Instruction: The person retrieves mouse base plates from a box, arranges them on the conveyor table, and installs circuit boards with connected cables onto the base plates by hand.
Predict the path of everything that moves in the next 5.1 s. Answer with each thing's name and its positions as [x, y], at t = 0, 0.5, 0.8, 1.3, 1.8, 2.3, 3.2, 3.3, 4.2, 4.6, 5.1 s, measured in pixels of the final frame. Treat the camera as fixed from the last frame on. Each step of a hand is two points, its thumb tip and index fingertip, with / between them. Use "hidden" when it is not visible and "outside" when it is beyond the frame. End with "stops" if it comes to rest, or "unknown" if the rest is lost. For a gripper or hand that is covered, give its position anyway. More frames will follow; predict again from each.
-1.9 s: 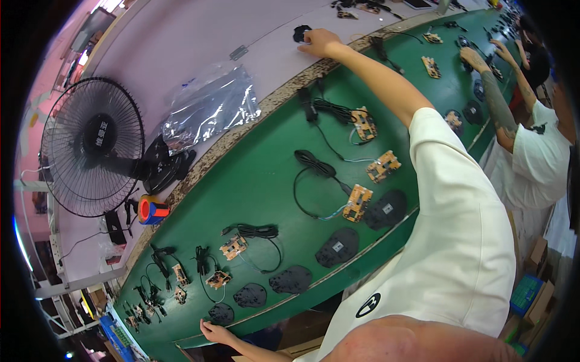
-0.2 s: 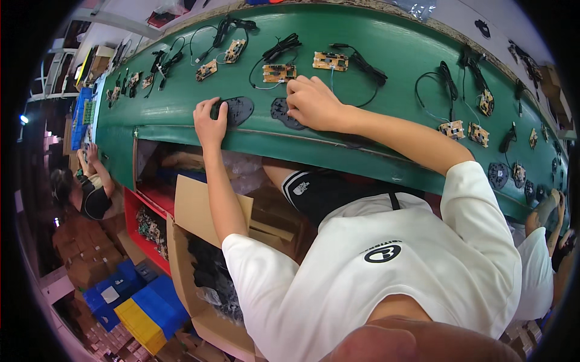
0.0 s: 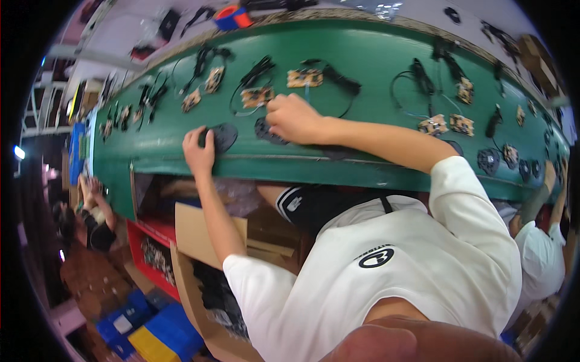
black mouse base plate: [220, 138] [217, 141] [217, 140] [213, 143] [217, 137] [219, 135] [211, 147] [211, 146] [218, 134] [217, 138] [216, 138]
left hand: [210, 131]/[203, 127] [207, 134]/[202, 130] [207, 132]/[203, 129] [203, 137]/[198, 133] [206, 132]/[202, 128] [206, 131]/[201, 128] [200, 139]/[195, 137] [199, 138]/[195, 136] [207, 128]/[200, 126] [203, 138]/[201, 130] [209, 135]/[204, 128]
right hand: [273, 132]/[276, 126] [305, 61]/[308, 57] [408, 10]/[407, 3] [400, 15]/[403, 17] [348, 142]/[339, 140] [342, 143]/[345, 139] [396, 4]/[394, 0] [399, 6]/[398, 5] [426, 21]/[429, 19] [247, 122]/[249, 116] [223, 132]/[223, 127]

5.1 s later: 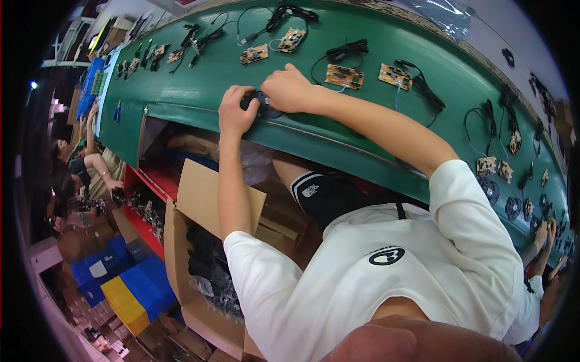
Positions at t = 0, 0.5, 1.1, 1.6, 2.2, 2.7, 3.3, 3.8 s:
orange circuit board with cable: [545, 178] [545, 178] [545, 178] hidden hidden hidden [524, 51] hidden
orange circuit board with cable: [505, 171] [505, 171] [505, 171] [505, 171] [505, 171] [505, 171] [505, 184] [496, 124]
orange circuit board with cable: [515, 142] [515, 142] [515, 142] [515, 142] [515, 142] [515, 142] [515, 142] [506, 106]
black mouse base plate: [263, 104] [287, 102] stops
black mouse base plate: [357, 115] [357, 115] [370, 121] [347, 121] [443, 132] stops
left hand: [255, 99]/[252, 89] [349, 116]/[349, 106] [355, 124]/[357, 104] [332, 130]/[336, 105] [430, 128]/[444, 110] [466, 142]/[478, 128] [504, 182]/[517, 166] [487, 121]/[499, 108]
right hand: [274, 99]/[275, 94] [436, 106]/[439, 105] [514, 188]/[513, 189] [544, 161]/[554, 171] unknown

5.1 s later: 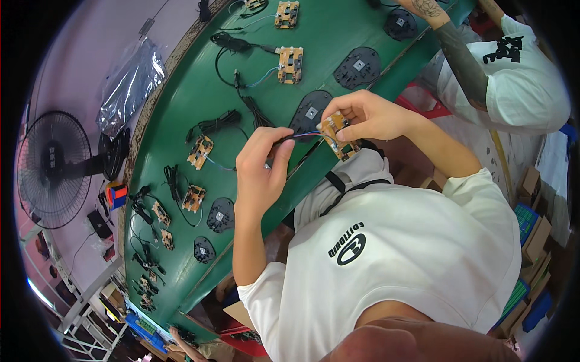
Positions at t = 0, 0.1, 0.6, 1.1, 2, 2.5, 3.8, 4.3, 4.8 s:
orange circuit board with cable: [338, 135] [339, 130] [349, 150] [350, 149] [368, 159] [320, 91] [334, 98] [323, 115] [330, 97]
left hand: [292, 143]/[290, 131] [289, 152]/[287, 143] [303, 156]/[305, 150] [301, 157]/[301, 150] [308, 159]/[308, 153] [312, 138]/[308, 131] [300, 134]/[300, 130] [304, 147]/[302, 137] [308, 133]/[303, 128]
right hand: [340, 141]/[320, 123] [340, 131]/[326, 112] [357, 164]/[338, 139] [356, 163]/[341, 134] [372, 176]/[355, 153] [306, 100]/[311, 87] [322, 107]/[327, 99] [316, 129]/[323, 117] [316, 115]/[321, 71]

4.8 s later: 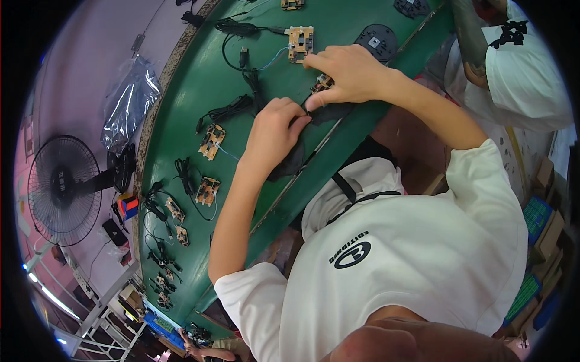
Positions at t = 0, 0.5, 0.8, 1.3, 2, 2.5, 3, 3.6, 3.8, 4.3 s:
orange circuit board with cable: [323, 86] [340, 98] [334, 90] [322, 84] [315, 81] [329, 103] [328, 105] [338, 99] [337, 99] [333, 103]
left hand: [306, 120]/[301, 116] [310, 120]/[310, 107] [309, 118]/[310, 107] [311, 120]/[310, 107] [313, 121]/[314, 102] [314, 119]/[315, 100] [323, 127]/[317, 97] [329, 119]/[319, 99] [329, 119]/[321, 100] [323, 121]/[317, 102]
right hand: [311, 103]/[312, 63] [355, 112]/[333, 83] [342, 102]/[324, 79] [316, 91]/[320, 76] [310, 84]/[308, 70] [342, 112]/[322, 86] [341, 115]/[325, 91] [356, 102]/[338, 87] [358, 99]/[340, 86] [352, 101]/[334, 91]

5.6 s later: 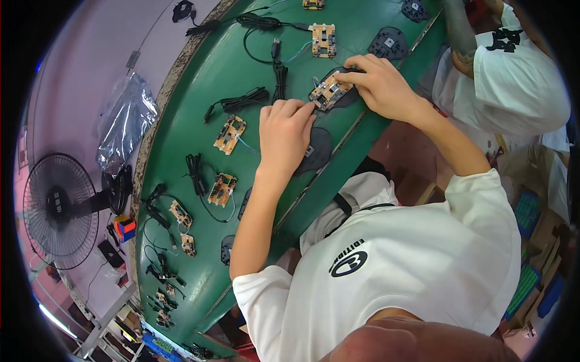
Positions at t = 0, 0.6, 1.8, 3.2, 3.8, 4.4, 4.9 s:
orange circuit board with cable: [331, 91] [331, 90] [338, 81] stops
orange circuit board with cable: [324, 40] [324, 40] outside [318, 265] [323, 236] [282, 204] [244, 66]
left hand: [313, 115]/[309, 102] [307, 121]/[310, 112] [258, 86]/[249, 86] [321, 338]/[324, 332] [215, 309]/[217, 288] [186, 239]/[186, 240] [136, 170]/[139, 163]
right hand: [361, 83]/[340, 77] [357, 86]/[337, 78] outside [325, 273]/[302, 262] [319, 268]/[324, 243] [281, 242]/[257, 215] [222, 113]/[204, 77]

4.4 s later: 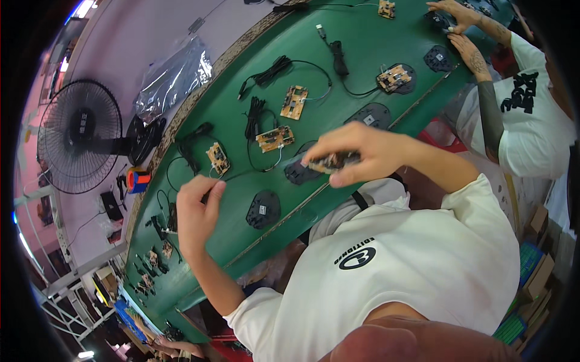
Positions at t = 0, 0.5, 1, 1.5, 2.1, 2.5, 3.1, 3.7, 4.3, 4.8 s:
orange circuit board with cable: [333, 162] [354, 27] [359, 28] [359, 40] stops
black mouse base plate: [301, 167] [301, 167] [301, 167] [301, 167] [305, 159] [304, 165] [311, 153] stops
stack of black mouse base plates: hidden hidden hidden hidden hidden hidden [292, 341] [276, 320] [290, 326] [289, 337]
left hand: [218, 183]/[217, 186] [211, 82]/[211, 82] [305, 40]/[303, 31] [283, 210]/[250, 197] [268, 204]/[257, 198] [270, 205]/[260, 197] [288, 332]/[284, 341] [283, 314]/[275, 326] [298, 316]/[280, 325] [293, 342]/[279, 342]
right hand: [333, 187]/[310, 163] [343, 42]/[322, 22] [350, 34]/[353, 21] [334, 175]/[324, 163] [318, 165]/[298, 148] [312, 183]/[297, 168] [296, 249]/[289, 249] [294, 250]/[287, 250] [296, 245]/[291, 243] [300, 236]/[297, 234]

